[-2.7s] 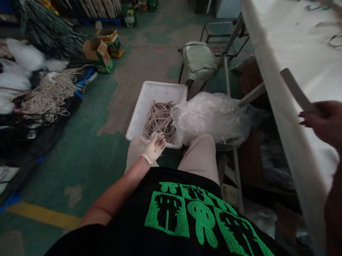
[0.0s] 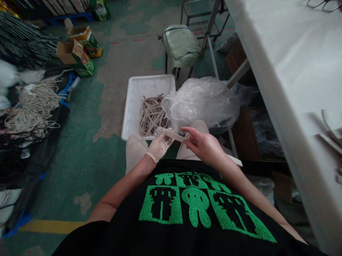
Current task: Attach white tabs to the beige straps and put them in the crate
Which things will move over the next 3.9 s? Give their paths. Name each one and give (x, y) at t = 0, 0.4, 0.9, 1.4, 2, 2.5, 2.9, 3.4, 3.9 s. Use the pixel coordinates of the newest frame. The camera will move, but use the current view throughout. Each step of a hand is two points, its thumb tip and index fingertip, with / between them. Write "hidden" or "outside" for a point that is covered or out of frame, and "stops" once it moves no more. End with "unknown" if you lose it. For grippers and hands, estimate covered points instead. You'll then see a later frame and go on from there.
beige strap: (176, 137) (177, 136) (187, 146) (190, 153) (172, 163) (178, 169) (182, 171) (179, 170) (180, 160)
translucent white plastic sleeve: (160, 132) (163, 130) (171, 135) (173, 139) (160, 118) (182, 134) (184, 133) (173, 132) (177, 137)
left hand: (167, 132)/(170, 129) (168, 132)/(171, 130) (168, 133)/(173, 131) (167, 134)/(178, 141) (163, 125)/(166, 122) (178, 143)/(182, 143) (174, 141)/(178, 139) (177, 117)/(180, 120) (182, 128)/(182, 126)
right hand: (183, 140)/(178, 129) (185, 140)/(181, 131) (191, 150)/(182, 145) (183, 145)/(177, 143) (198, 144)/(189, 147) (196, 116)/(184, 119) (188, 135)/(178, 140) (176, 143)/(170, 146) (194, 128)/(182, 131)

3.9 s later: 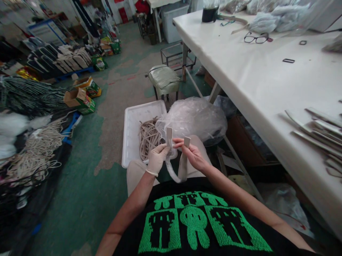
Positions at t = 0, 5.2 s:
right hand: (181, 146)/(173, 150) outside

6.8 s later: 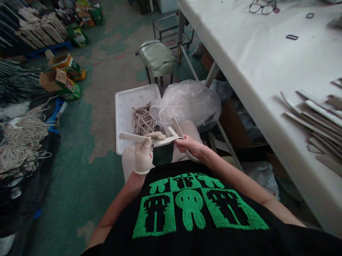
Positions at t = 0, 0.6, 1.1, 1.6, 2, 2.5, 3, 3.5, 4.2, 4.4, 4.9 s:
bunch of beige straps: (174, 137) (183, 135) (185, 133) (203, 129) (204, 129) (205, 128) (204, 128) (190, 132) (190, 123) (198, 124) (184, 145)
beige strap: hidden hidden hidden hidden hidden hidden hidden hidden hidden (187, 118) (166, 140)
translucent white plastic sleeve: hidden hidden hidden hidden hidden hidden (181, 121) (180, 138) (178, 136) (166, 120) (144, 130)
left hand: (149, 138)/(157, 135) (161, 137)/(167, 135) (170, 132)/(175, 134) (174, 112)/(173, 111) (177, 117)/(171, 119) unknown
right hand: (173, 142)/(177, 142) (173, 130)/(174, 135) (180, 138)/(181, 142) (197, 130)/(195, 134) (199, 131)/(195, 136) (200, 131)/(196, 137) (199, 131)/(194, 134) (184, 134)/(182, 135) (184, 132)/(183, 135) (190, 130)/(189, 135) (181, 152)/(189, 159)

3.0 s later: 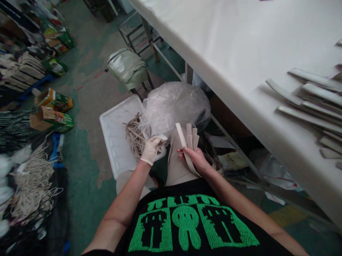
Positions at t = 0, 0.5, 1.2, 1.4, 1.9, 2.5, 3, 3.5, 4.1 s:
bunch of beige straps: (189, 142) (171, 152) (167, 145) (174, 147) (161, 180) (153, 174) (145, 166) (147, 171) (145, 175)
beige strap: hidden hidden hidden (160, 143) (143, 176) (139, 169) (132, 169) (133, 168) (135, 170)
translucent white plastic sleeve: (161, 140) (161, 163) (158, 162) (135, 154) (119, 166) (130, 167) (124, 164) (127, 166) (129, 160)
left hand: (161, 137)/(160, 138) (158, 174)/(159, 175) (161, 172)/(163, 173) (99, 157)/(105, 159) (119, 161)/(125, 160) (137, 165)/(141, 164) (139, 165)/(142, 164) (138, 164)/(141, 163) (133, 162)/(136, 156)
right hand: (183, 147)/(179, 150) (166, 157)/(164, 158) (162, 158)/(164, 159) (164, 159)/(168, 160) (159, 191)/(171, 196) (153, 182)/(160, 185) (147, 179)/(142, 170) (146, 177)/(141, 169) (142, 185)/(140, 182)

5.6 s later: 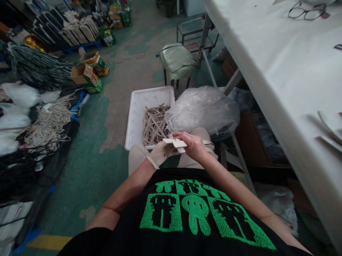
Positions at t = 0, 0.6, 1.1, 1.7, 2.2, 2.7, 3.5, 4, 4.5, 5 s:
bunch of beige straps: (177, 144) (208, 167) (212, 119) (195, 138) (215, 143) (186, 152) (202, 149) (206, 143) (210, 130) (224, 138)
beige strap: hidden (174, 158) (174, 171) (184, 156) (188, 150) (149, 124) hidden hidden hidden hidden
translucent white plastic sleeve: hidden (167, 150) (174, 142) (184, 151) (182, 153) (148, 120) hidden hidden hidden hidden
translucent white plastic sleeve: hidden hidden hidden hidden hidden hidden hidden (185, 113) (197, 137) (203, 137)
left hand: (171, 139)/(176, 138) (161, 134)/(167, 133) (174, 146)/(177, 144) (189, 144)/(191, 144) (179, 157)/(180, 161) (146, 108)/(141, 106) (195, 126)/(192, 127) (186, 115)/(184, 119) (198, 143)/(201, 148) (192, 131)/(192, 135)
right hand: (179, 143)/(174, 142) (194, 171)/(193, 171) (197, 126)/(190, 120) (187, 141)/(187, 143) (197, 144)/(194, 142) (183, 152)/(177, 147) (202, 150)/(198, 147) (202, 142)/(200, 143) (197, 134)/(200, 140) (208, 141)/(212, 147)

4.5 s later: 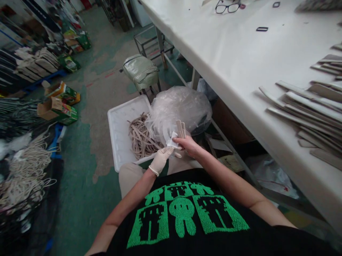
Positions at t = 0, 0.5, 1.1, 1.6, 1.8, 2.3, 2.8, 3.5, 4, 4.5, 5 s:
bunch of beige straps: (182, 130) (193, 134) (211, 137) (186, 128) (172, 135) (158, 154) (165, 148) (160, 150) (171, 153) (161, 154) (164, 151)
beige strap: hidden hidden hidden hidden hidden hidden (156, 158) (155, 157) (158, 157) (142, 152) (149, 154)
translucent white plastic sleeve: (173, 141) (177, 139) (195, 144) (175, 138) (166, 150) (120, 158) (140, 155) (145, 157) (144, 156) (132, 152) (139, 151)
left hand: (174, 147)/(179, 149) (167, 136)/(169, 139) (180, 116)/(173, 121) (175, 153)/(180, 153) (169, 163)/(171, 166) (81, 147)/(87, 146) (144, 150)/(150, 151) (152, 154)/(154, 155) (149, 154)/(150, 154) (153, 153)/(155, 155) (148, 151)/(150, 150)
right hand: (171, 138)/(177, 141) (180, 142)/(187, 146) (194, 143)/(197, 149) (173, 137)/(177, 140) (161, 144)/(167, 147) (155, 160)/(159, 165) (157, 155)/(160, 152) (159, 155)/(157, 150) (166, 160)/(174, 164) (161, 159)/(168, 163) (160, 159)/(166, 164)

